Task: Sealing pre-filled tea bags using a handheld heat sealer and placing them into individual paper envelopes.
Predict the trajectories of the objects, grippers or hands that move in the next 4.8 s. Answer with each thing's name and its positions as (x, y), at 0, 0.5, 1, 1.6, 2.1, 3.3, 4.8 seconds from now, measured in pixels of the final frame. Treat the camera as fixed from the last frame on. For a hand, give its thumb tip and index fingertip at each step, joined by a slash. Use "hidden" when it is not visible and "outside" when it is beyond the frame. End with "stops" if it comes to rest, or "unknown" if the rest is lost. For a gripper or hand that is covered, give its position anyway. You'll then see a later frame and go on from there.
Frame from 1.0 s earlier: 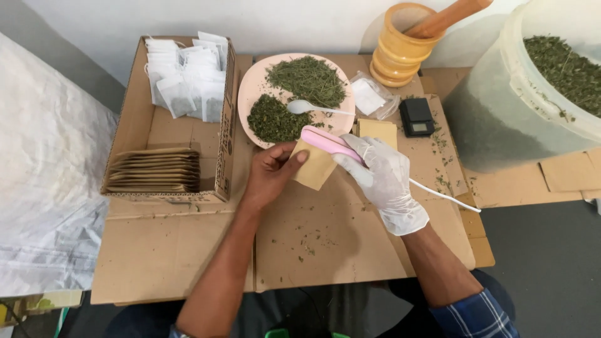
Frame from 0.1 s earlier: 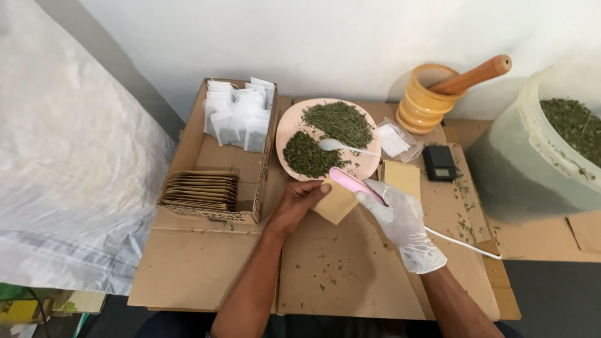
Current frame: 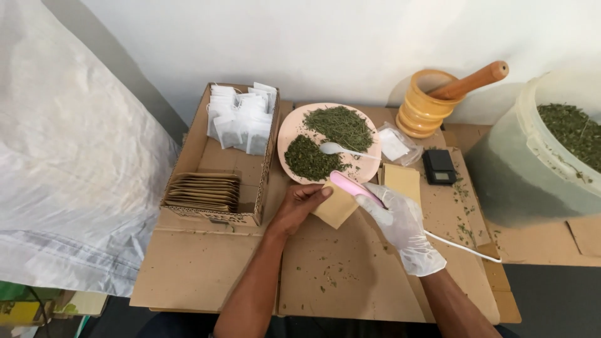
right hand: (355, 195)/(362, 182) (358, 191)/(366, 181) (361, 194)/(362, 191) stops

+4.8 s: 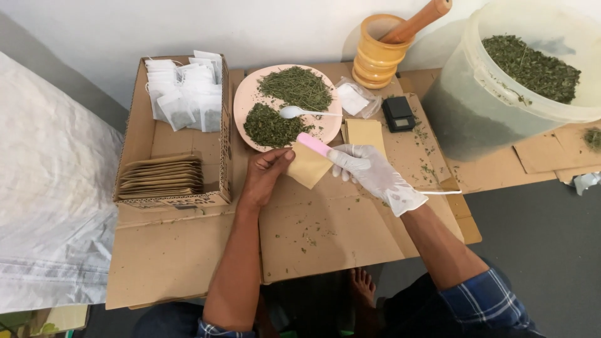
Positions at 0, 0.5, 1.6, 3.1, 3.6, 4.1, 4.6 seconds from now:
brown paper envelope: (308, 165) (309, 168) (309, 166) (311, 161) (310, 162) (312, 163) (224, 122)
pink handheld heat sealer: (321, 148) (323, 150) (325, 149) (385, 128) (413, 147) (410, 154) (406, 155)
left hand: (292, 153)/(295, 149) (293, 154)/(296, 149) (293, 157)/(295, 150) (294, 155)/(296, 149) (292, 156)/(294, 150) (294, 158)/(296, 152) (201, 130)/(195, 111)
right hand: (327, 152)/(327, 156) (328, 153)/(328, 158) (329, 160)/(332, 141) (378, 148)/(391, 119) (409, 166)/(425, 150) (406, 170)/(423, 154) (389, 160)/(405, 134)

